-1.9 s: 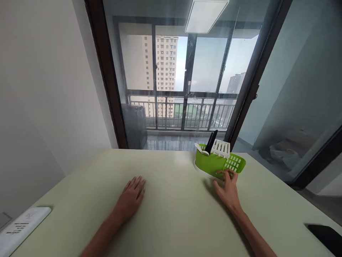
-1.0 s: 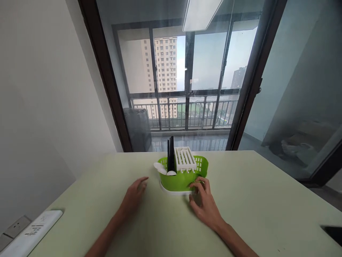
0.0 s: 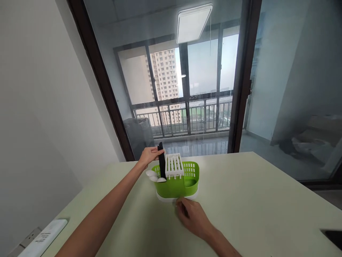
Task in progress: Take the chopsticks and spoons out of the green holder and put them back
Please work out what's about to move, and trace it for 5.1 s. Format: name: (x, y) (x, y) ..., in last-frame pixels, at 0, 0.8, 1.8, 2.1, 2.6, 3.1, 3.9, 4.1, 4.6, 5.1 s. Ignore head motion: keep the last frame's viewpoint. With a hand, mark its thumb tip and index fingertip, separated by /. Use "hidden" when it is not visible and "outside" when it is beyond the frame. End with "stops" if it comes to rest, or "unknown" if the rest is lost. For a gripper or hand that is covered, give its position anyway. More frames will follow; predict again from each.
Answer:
bunch of black chopsticks: (162, 163) (101, 201) (98, 234) stops
bunch of white spoons: (154, 176) (154, 176) (154, 176) (154, 176) (154, 176) (152, 178) (159, 175) (162, 173) (141, 234) outside
left hand: (165, 150)/(164, 150) (120, 176)/(116, 176) (138, 251)/(135, 225) outside/(136, 240) outside/(137, 244) outside/(137, 244) outside/(138, 246) outside/(137, 245) (118, 235)/(132, 227) (151, 252)/outside
right hand: (180, 208)/(177, 209) (181, 210)/(177, 210) (187, 220)/(186, 223) (184, 223)/(182, 220) (149, 190)/(150, 176) (153, 182)/(151, 175) (156, 162)/(154, 162) (159, 158)/(156, 158) (131, 193)/(139, 191) (126, 224)/(133, 216)

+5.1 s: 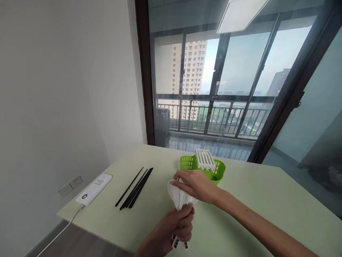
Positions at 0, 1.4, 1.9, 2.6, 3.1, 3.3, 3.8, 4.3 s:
bunch of white spoons: (181, 207) (153, 186) (154, 186) (154, 184) (153, 186) (158, 183) (158, 183) (158, 190)
left hand: (193, 206)/(192, 216) (152, 189)/(150, 185) (150, 193)/(150, 188) (153, 189)/(151, 187) (152, 180)/(150, 182) (160, 182)/(155, 185) (161, 187)/(156, 189) (213, 172)/(208, 158)
right hand: (173, 184)/(174, 181) (228, 230)/(227, 221) (228, 230)/(227, 221) (233, 229)/(228, 220) stops

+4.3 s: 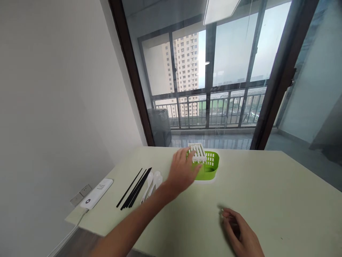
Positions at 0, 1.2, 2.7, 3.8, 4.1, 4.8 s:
green utensil holder with white rack: (198, 164) (155, 154) stops
left hand: (201, 165)/(196, 153) (149, 152)/(152, 144) (172, 222)/(178, 220) (139, 214)/(142, 213) (128, 210)/(121, 199) (135, 207)/(119, 196)
right hand: (225, 219)/(223, 212) (225, 220)/(222, 214) (228, 229)/(228, 222) (226, 228)/(226, 222) (224, 225)/(223, 220) (222, 221)/(221, 218)

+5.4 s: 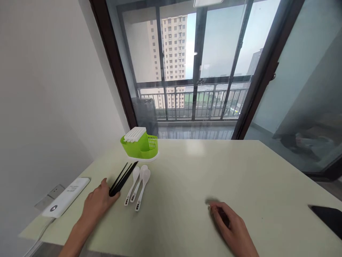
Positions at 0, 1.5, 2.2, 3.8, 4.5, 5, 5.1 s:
bunch of black chopsticks: (119, 184) (156, 185) (180, 193) (183, 198) stops
bunch of white spoons: (138, 185) (138, 185) (138, 185) (186, 182) (216, 186) (217, 188) (217, 189)
left hand: (118, 192)/(107, 181) (153, 192)/(153, 205) (176, 202)/(177, 195) (181, 187)/(182, 196) (213, 195)/(210, 183) (211, 191)/(213, 181) (211, 194)/(215, 181)
right hand: (213, 211)/(210, 209) (202, 203)/(198, 195) (181, 170)/(179, 166) (221, 209)/(215, 197) (214, 175)/(212, 172) (219, 175)/(213, 177) (220, 175)/(212, 177)

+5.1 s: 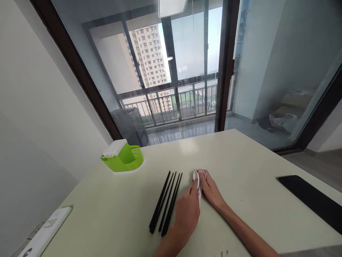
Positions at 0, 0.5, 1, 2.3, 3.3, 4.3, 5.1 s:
green utensil holder with white rack: (123, 158) (123, 158) (123, 158) (171, 150) (178, 154) stops
bunch of white spoons: (198, 187) (201, 187) (202, 203) (199, 197) stops
pair of black chopsticks: (159, 202) (159, 202) (159, 202) (159, 202) (159, 202) (160, 194) (147, 183)
left hand: (196, 193)/(198, 179) (205, 202)/(207, 194) (159, 180)/(160, 174) (173, 145)/(171, 139) (144, 173)/(145, 181) (162, 193)/(156, 198) (145, 189)/(145, 188)
right hand: (200, 173)/(196, 175) (198, 175)/(195, 173) (199, 175)/(195, 177) (198, 176)/(196, 175) (203, 172)/(202, 175) (198, 159)/(200, 168) (196, 158)/(199, 168)

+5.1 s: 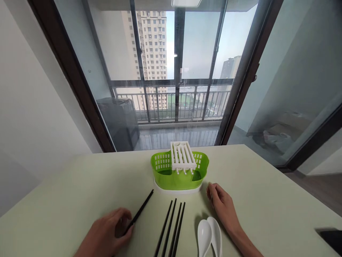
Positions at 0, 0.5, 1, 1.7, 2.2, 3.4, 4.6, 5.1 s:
bunch of black chopsticks: (171, 230) (171, 230) (171, 230) (171, 230) (171, 230) (171, 230) (171, 230) (175, 239)
pair of black chopsticks: (133, 222) (119, 213) (121, 213) (140, 222) (144, 223) (164, 159) stops
left hand: (128, 227)/(128, 224) (127, 208)/(124, 209) (124, 209)/(125, 211) (137, 229)/(142, 228) (148, 233)/(154, 230) (125, 209)/(135, 211) (132, 209)/(140, 216) (133, 210)/(142, 218)
right hand: (209, 185)/(210, 198) (208, 186)/(209, 199) (209, 189)/(210, 201) (136, 209)/(139, 219) (119, 222)/(132, 230) (161, 135)/(168, 139) outside outside

